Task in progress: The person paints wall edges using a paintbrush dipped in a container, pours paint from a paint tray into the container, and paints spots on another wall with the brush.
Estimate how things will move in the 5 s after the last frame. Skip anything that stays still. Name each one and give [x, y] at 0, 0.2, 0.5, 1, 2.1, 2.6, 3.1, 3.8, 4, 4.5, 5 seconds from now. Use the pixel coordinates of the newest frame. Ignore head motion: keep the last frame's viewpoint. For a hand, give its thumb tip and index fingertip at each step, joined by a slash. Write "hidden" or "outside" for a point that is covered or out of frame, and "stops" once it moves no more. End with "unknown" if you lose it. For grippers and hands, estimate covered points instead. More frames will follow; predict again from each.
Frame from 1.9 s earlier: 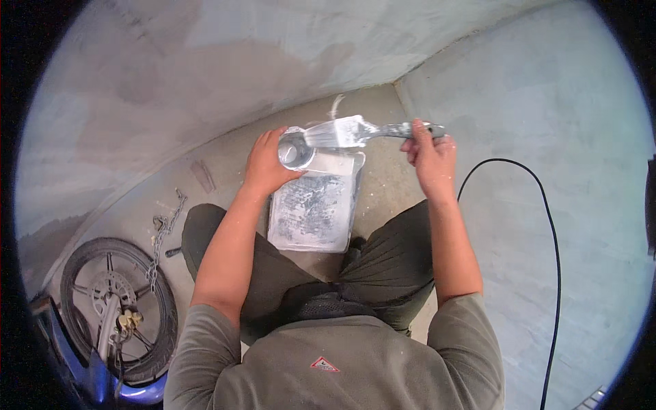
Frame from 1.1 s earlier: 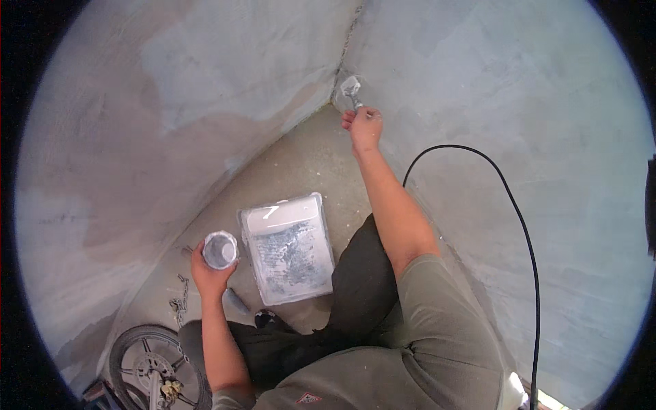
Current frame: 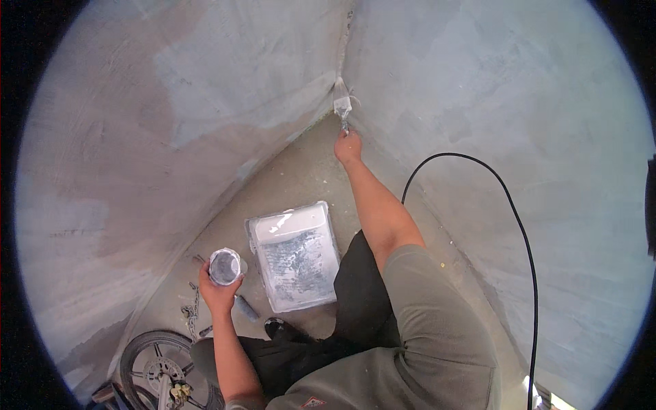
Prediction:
paint-stained plastic cup: [226, 266] [224, 274] [221, 279] [223, 267] [229, 249] [229, 254] [230, 252] [233, 240] stops
paintbrush: [343, 113] [343, 131] [338, 112] [370, 41] [380, 79] [360, 88] [359, 83] outside hidden [440, 41] outside
left hand: [240, 277]/[209, 260] [239, 284]/[207, 269] [236, 289]/[204, 275] [239, 278]/[207, 261] [245, 263]/[210, 243] [246, 266]/[208, 247] [247, 264]/[212, 245] [249, 253]/[213, 233] stops
right hand: [341, 131]/[345, 132] [340, 140]/[342, 145] [333, 125]/[334, 129] [363, 83]/[358, 82] [381, 111]/[391, 92] [364, 103]/[366, 95] [367, 96]/[367, 90] [488, 39]/outside [544, 11]/outside [461, 65]/[453, 45] [539, 22]/outside

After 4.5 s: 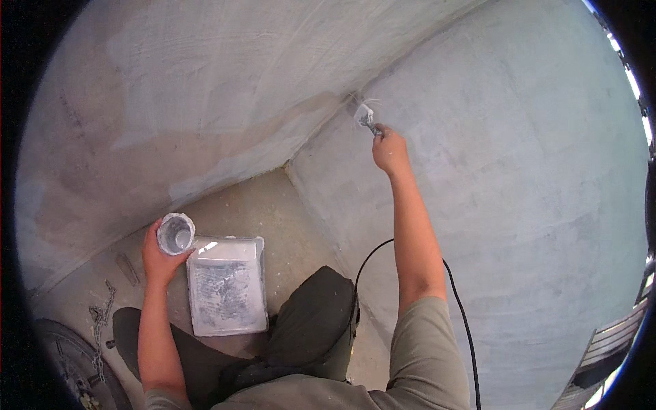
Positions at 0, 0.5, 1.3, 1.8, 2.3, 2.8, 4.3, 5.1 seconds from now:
paint-stained plastic cup: [176, 234] [173, 232] [178, 226] [175, 224] [174, 232] [174, 235] [189, 229] [172, 252]
paintbrush: [368, 120] [423, 73] [341, 137] [392, 120] [198, 228] [163, 217] [196, 216] [177, 244]
left hand: [188, 251]/[160, 221] [189, 249]/[162, 220] [190, 246]/[164, 217] [196, 245]/[170, 213] [205, 252]/[184, 216] [198, 260]/[176, 228] [183, 240]/[156, 221] [174, 252]/[148, 228]
right hand: [378, 135]/[376, 124] [422, 100]/[425, 83] [350, 150]/[348, 141] [395, 159]/[399, 143] [252, 234]/[242, 223] [197, 221]/[197, 213] [273, 317]/[274, 317] [291, 310]/[277, 305]

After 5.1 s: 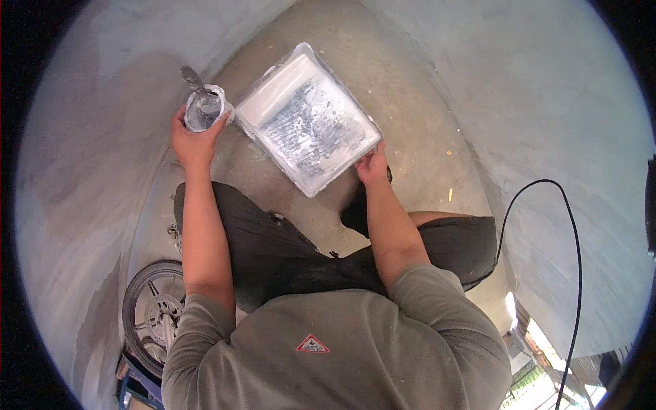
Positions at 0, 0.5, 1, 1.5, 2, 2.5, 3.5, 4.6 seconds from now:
paint-stained plastic cup: [205, 109] [175, 171] [158, 184] [165, 158] [197, 162] stops
paintbrush: [199, 90] [162, 167] [143, 184] [150, 158] [184, 161] stops
plastic paint tray: [308, 120] [311, 123] [345, 116] [342, 115] [339, 112] [336, 115] [332, 114] [330, 115]
left hand: [224, 114]/[185, 109] [212, 145]/[175, 141] [215, 145]/[183, 142] [229, 135]/[187, 130] [238, 152]/[197, 123] [206, 162]/[184, 148] [267, 161]/[270, 164] [287, 153]/[292, 152]
right hand: [384, 139]/[367, 135] [390, 132]/[373, 124] [443, 130]/[423, 118] unknown

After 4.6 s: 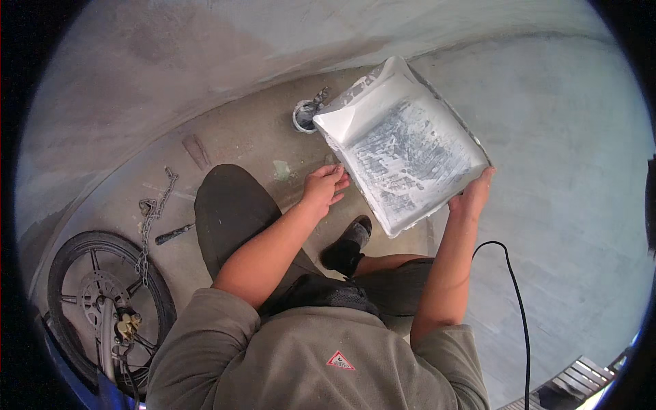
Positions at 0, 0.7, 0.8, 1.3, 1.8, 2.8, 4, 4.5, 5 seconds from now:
plastic paint tray: [402, 148] [403, 146] [403, 145] [405, 144] [406, 142] [409, 138] [410, 132] stops
left hand: [342, 166]/[342, 168] [345, 165]/[345, 167] [344, 165]/[345, 166] [347, 164]/[346, 165] [348, 164]/[347, 166] [349, 165]/[350, 167] [353, 168]/[353, 169] stops
right hand: [492, 167]/[477, 153] [497, 163]/[485, 154] [498, 163]/[485, 154] [501, 157]/[487, 151] [502, 155]/[491, 149] [505, 154]/[495, 149] [499, 164]/[493, 153] [493, 169]/[489, 154] [492, 175]/[488, 160]

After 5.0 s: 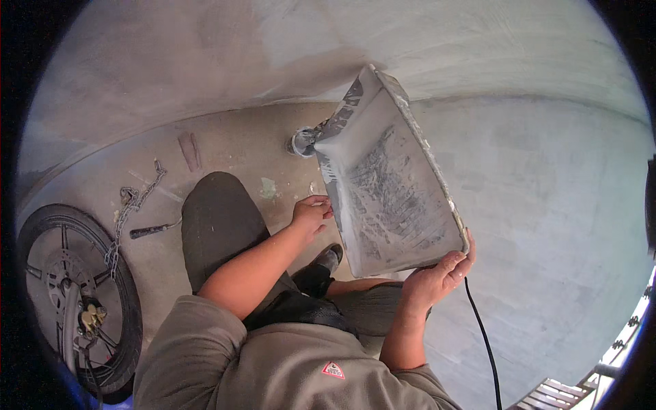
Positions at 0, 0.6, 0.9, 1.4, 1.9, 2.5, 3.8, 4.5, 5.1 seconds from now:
paint-stained plastic cup: [304, 142] [304, 142] [304, 142] [296, 144] [296, 145] [317, 150] [305, 160] [320, 157] [323, 150]
paintbrush: [316, 132] [316, 132] [316, 132] [297, 131] [301, 134] [350, 146] [337, 152] [360, 147] [366, 141]
plastic paint tray: [387, 181] [389, 190] [392, 197] [388, 206] [364, 179] stops
left hand: [329, 201]/[330, 200] [295, 185]/[298, 189] [249, 142]/[243, 135] [288, 160]/[278, 104] [294, 156]/[273, 72] [323, 169]/[284, 55] [315, 185]/[273, 83] [322, 185]/[282, 88] [319, 181]/[284, 80]
right hand: [463, 254]/[464, 232] [472, 238]/[457, 217] [462, 252]/[447, 233] [449, 262]/[431, 250] [360, 119]/[387, 102] [355, 103]/[366, 74] [344, 118]/[344, 117] [365, 113]/[363, 115] [370, 111]/[367, 110]

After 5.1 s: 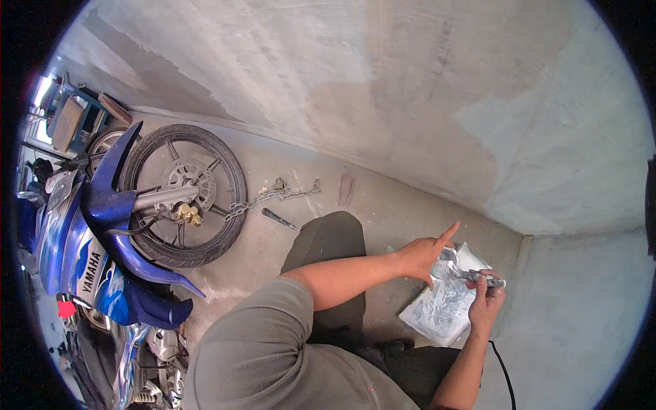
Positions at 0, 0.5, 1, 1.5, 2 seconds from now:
paint-stained plastic cup: [443, 264] [441, 262] [440, 259] [441, 256] [462, 253]
paintbrush: [469, 276] [468, 272] [467, 269] [467, 262] [541, 260]
left hand: [431, 288]/[454, 222] [429, 285]/[452, 218] [425, 284]/[451, 218] [427, 278]/[447, 211] [450, 304]/[465, 186]
right hand: [482, 275]/[481, 272] [484, 272]/[483, 268] [481, 267]/[479, 264] [478, 262]/[477, 261] [539, 280]/[543, 266]

